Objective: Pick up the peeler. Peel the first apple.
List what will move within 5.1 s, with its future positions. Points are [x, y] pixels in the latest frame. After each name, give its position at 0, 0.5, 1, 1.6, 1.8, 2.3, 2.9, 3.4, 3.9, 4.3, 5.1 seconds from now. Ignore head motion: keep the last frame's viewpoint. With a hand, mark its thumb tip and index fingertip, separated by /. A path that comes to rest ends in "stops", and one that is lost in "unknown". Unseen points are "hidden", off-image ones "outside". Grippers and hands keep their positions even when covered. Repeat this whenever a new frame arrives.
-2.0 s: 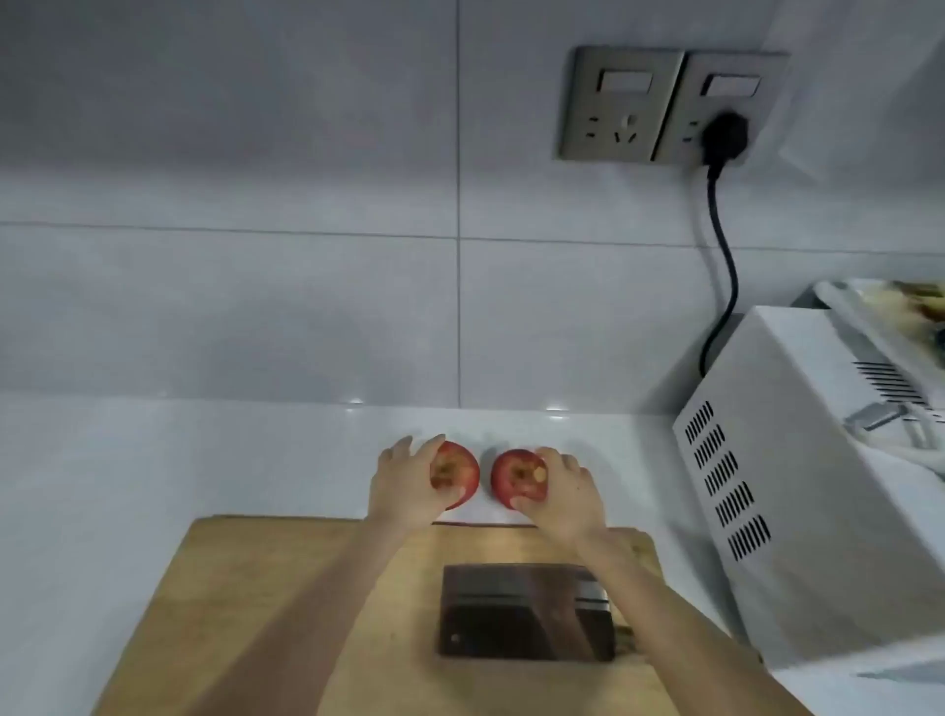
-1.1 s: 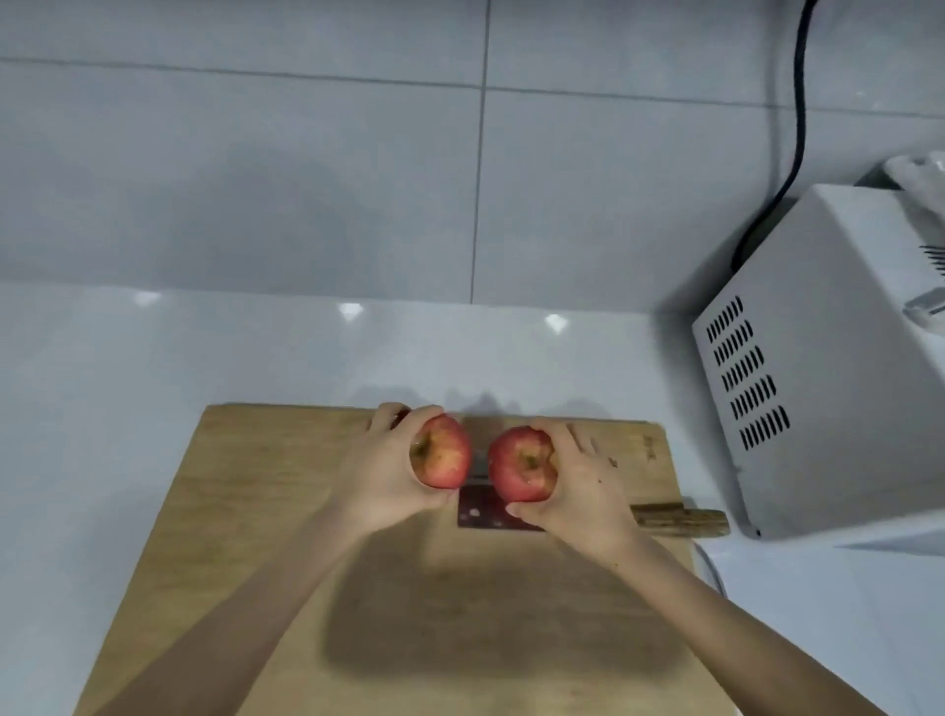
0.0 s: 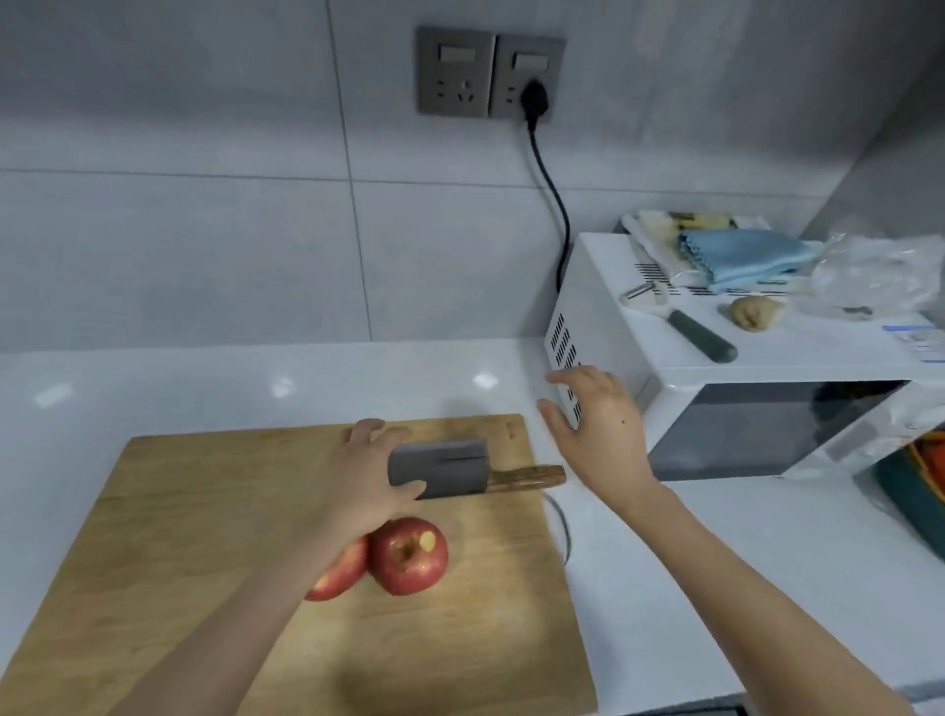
red apple: [408, 555] [408, 555] [416, 549] [368, 617] [239, 678] outside outside outside outside outside outside
white peeler with dark green handle: [678, 320] [670, 317] [515, 438] [445, 554] [351, 613] outside outside outside outside outside outside
left hand: [427, 473]/[411, 420] [450, 451]/[447, 426] [411, 597]/[436, 506] [394, 632]/[374, 550] [241, 707]/[240, 608] outside outside outside outside outside outside
right hand: [545, 402]/[550, 379] [682, 316]/[696, 319] [514, 445]/[505, 439] [430, 519]/[406, 578] [309, 587]/[299, 662] outside outside outside outside outside outside

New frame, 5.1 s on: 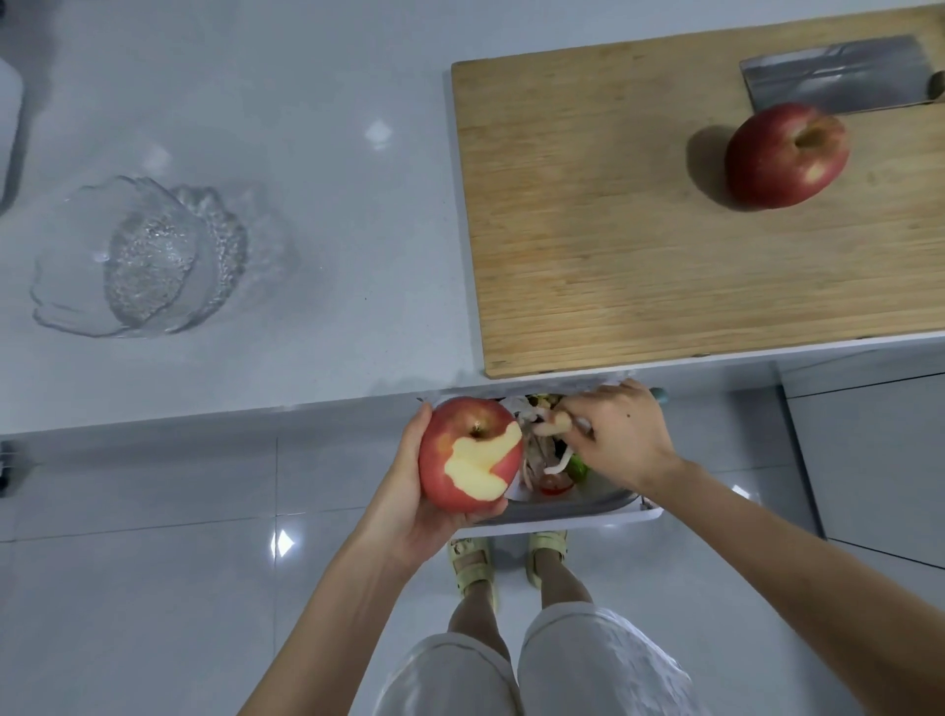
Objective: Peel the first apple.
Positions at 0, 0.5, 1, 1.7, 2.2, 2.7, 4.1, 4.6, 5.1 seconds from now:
white peeler with dark green handle: [577, 431] [585, 485] [531, 443] [589, 466] [548, 439] [575, 438] [558, 456] [536, 446] [567, 413]
left hand: [436, 405]/[488, 428] [460, 411]/[478, 424] [466, 413]/[487, 427] [459, 408]/[476, 427] [475, 414]/[494, 432] [476, 410]/[500, 427] [481, 406]/[485, 403] [459, 397]/[490, 417] [462, 397]/[494, 440]
right hand: [560, 412]/[571, 434] [549, 473]/[538, 517] [507, 408]/[527, 432] [550, 410]/[564, 489] [509, 404]/[541, 431] [549, 399]/[578, 443] [539, 418]/[540, 438] [505, 405]/[532, 420] [526, 384]/[546, 399]

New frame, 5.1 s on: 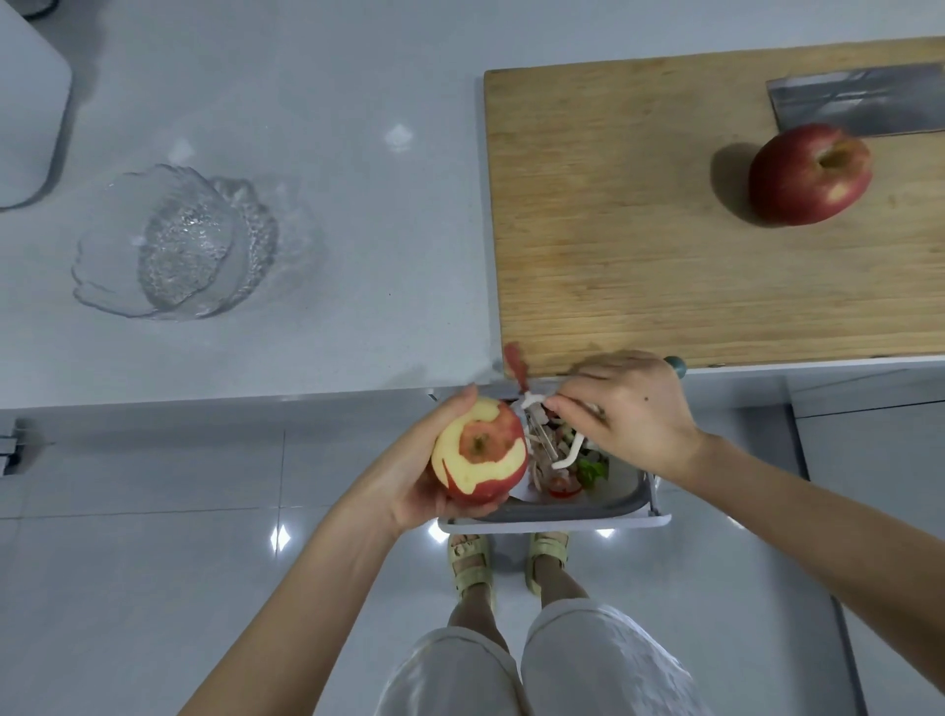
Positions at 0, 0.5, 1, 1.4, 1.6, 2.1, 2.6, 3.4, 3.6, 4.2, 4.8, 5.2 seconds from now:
red apple: [480, 452] [494, 469] [483, 457] [479, 445] [484, 446] [474, 459] [464, 436] [478, 436] [485, 433] [500, 446] [507, 436] [509, 437]
white peeler with dark green handle: [583, 413] [558, 449] [579, 448] [578, 443] [550, 440] [572, 435] [594, 485] [572, 435] [556, 434] [577, 448] [598, 448] [606, 428]
left hand: [483, 391]/[510, 436] [502, 387]/[522, 470] [477, 386]/[510, 443] [500, 450]/[494, 436] [496, 440]/[504, 435] [481, 464]/[496, 445] [475, 434]/[475, 424] [482, 433]/[490, 424] [481, 416]/[510, 422] [495, 421]/[527, 437] [512, 428]/[547, 431] [523, 440]/[527, 414]
right hand: [545, 383]/[563, 399] [512, 425]/[543, 433] [553, 412]/[565, 462] [565, 414]/[546, 439] [535, 401]/[546, 435] [555, 411]/[555, 437] [562, 467]/[575, 503] [550, 403]/[552, 418] [532, 399]/[538, 411] [557, 408]/[555, 423] [576, 418]/[582, 446] [580, 398]/[571, 416]

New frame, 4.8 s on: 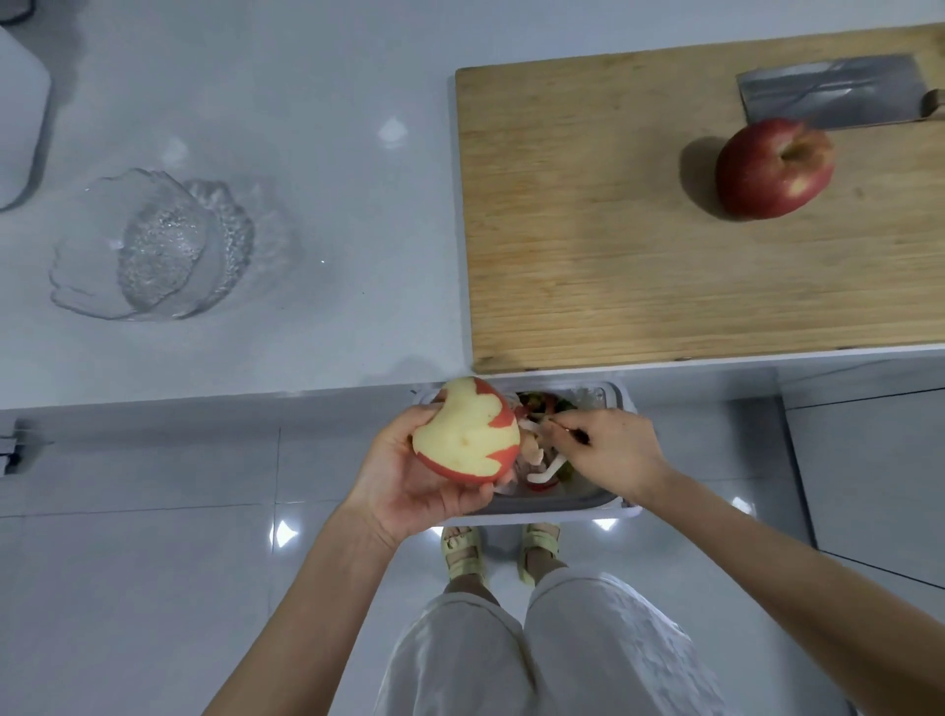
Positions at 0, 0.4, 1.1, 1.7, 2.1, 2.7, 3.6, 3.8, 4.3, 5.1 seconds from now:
red apple: [467, 431] [472, 433] [445, 444] [423, 450] [431, 426] [441, 447] [424, 426] [423, 425] [441, 429] [434, 421]
white peeler with dark green handle: [567, 441] [566, 422] [531, 428] [540, 442] [549, 420] [527, 426] [556, 463] [558, 457] [510, 421] [554, 465]
left hand: [466, 424]/[510, 426] [479, 435]/[495, 409] [446, 420]/[478, 443] [421, 423]/[458, 446] [441, 413]/[470, 416] [441, 429]/[478, 454] [436, 420]/[449, 408] [438, 428]/[442, 409] [442, 420]/[460, 416] [438, 418]/[450, 401]
right hand: [544, 412]/[552, 440] [539, 394]/[535, 411] [497, 392]/[506, 408] [507, 411]/[522, 439] [522, 393]/[525, 436] [498, 384]/[501, 408] [528, 402]/[539, 476] [518, 400]/[539, 466] [484, 384]/[499, 401] [527, 452]/[522, 486]

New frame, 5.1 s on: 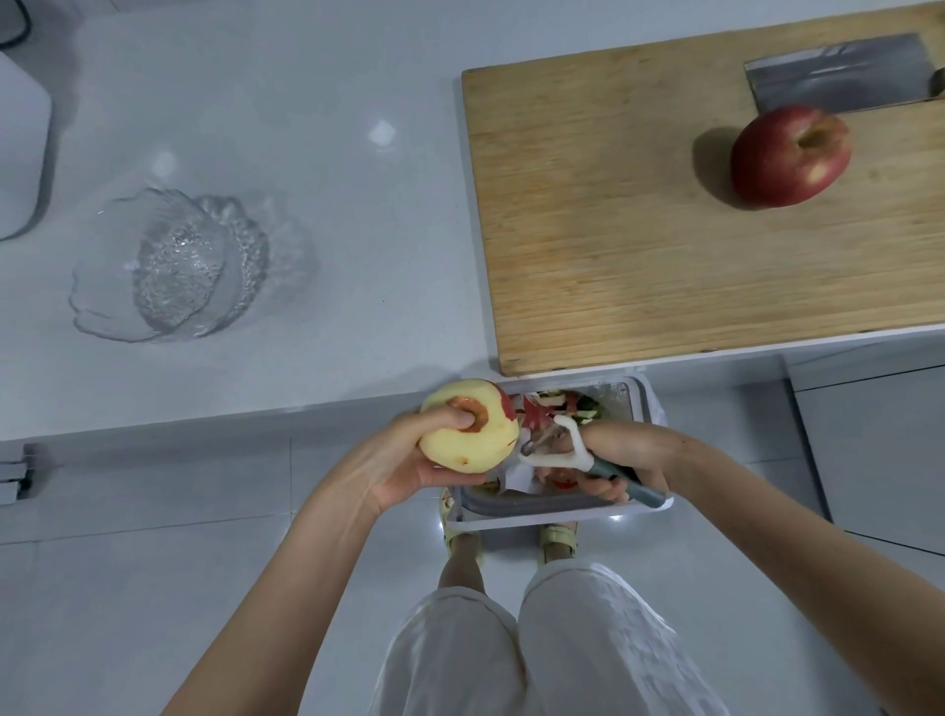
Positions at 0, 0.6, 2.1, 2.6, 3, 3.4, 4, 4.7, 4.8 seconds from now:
red apple: [468, 427] [468, 434] [474, 417] [466, 405] [473, 415] [482, 424] [472, 398] [469, 423] [468, 419]
white peeler with dark green handle: [588, 464] [540, 417] [570, 445] [546, 443] [520, 411] [553, 417] [576, 427] [568, 413] [576, 419]
left hand: [474, 424]/[481, 405] [468, 433]/[484, 411] [483, 422]/[499, 400] [477, 399]/[481, 390] [472, 394]/[493, 395] [478, 400]/[505, 405] [472, 381]/[509, 399] [465, 400]/[482, 402] [460, 398]/[485, 400]
right hand: [560, 452]/[558, 486] [499, 391]/[525, 404] [537, 404]/[539, 447] [528, 389]/[531, 455] [502, 366]/[505, 380] [531, 370]/[524, 379] [551, 391]/[547, 415] [549, 370]/[566, 413] [554, 379]/[570, 419]

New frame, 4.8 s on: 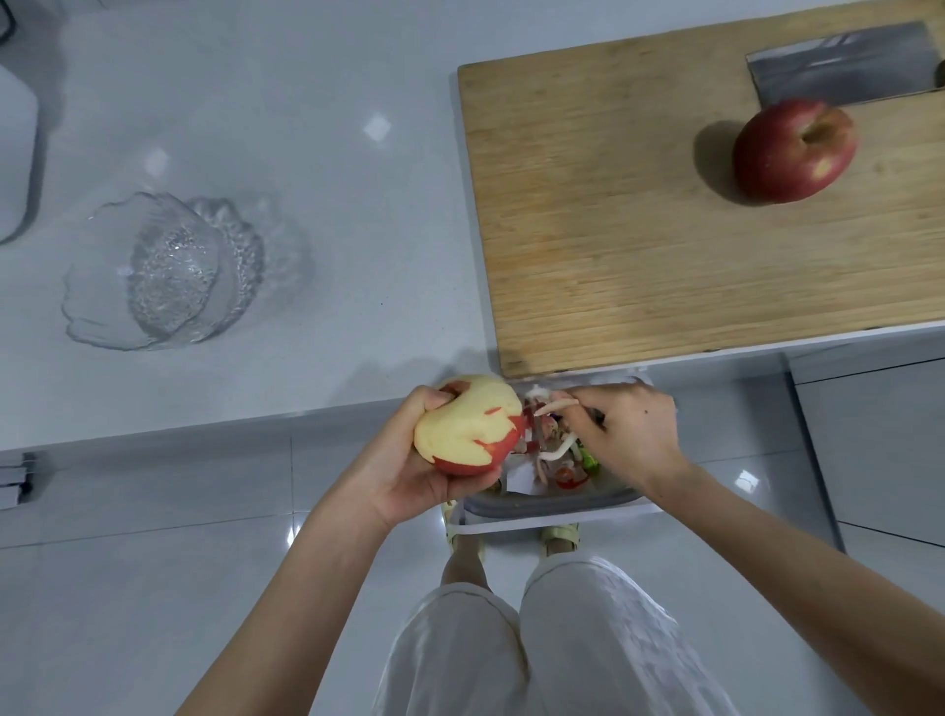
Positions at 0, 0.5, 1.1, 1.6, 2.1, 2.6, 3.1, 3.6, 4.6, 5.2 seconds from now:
red apple: [470, 425] [464, 437] [459, 428] [467, 424] [459, 411] [456, 429] [467, 453] [453, 439] [471, 424] [475, 412]
white peeler with dark green handle: [579, 422] [548, 422] [563, 428] [565, 423] [563, 454] [543, 427] [559, 439] [546, 426] [559, 422] [546, 426]
left hand: [461, 405]/[486, 405] [464, 412]/[481, 422] [456, 406]/[483, 431] [460, 403]/[506, 437] [450, 389]/[487, 420] [453, 408]/[482, 433] [460, 437]/[499, 467] [451, 422]/[498, 453] [470, 423]/[508, 412] [470, 393]/[517, 412]
right hand: [556, 383]/[572, 422] [522, 376]/[531, 410] [545, 395]/[573, 446] [546, 385]/[545, 414] [541, 404]/[569, 481] [524, 395]/[529, 421] [543, 406]/[538, 426] [525, 394]/[515, 401] [549, 366]/[540, 427] [531, 404]/[508, 415]

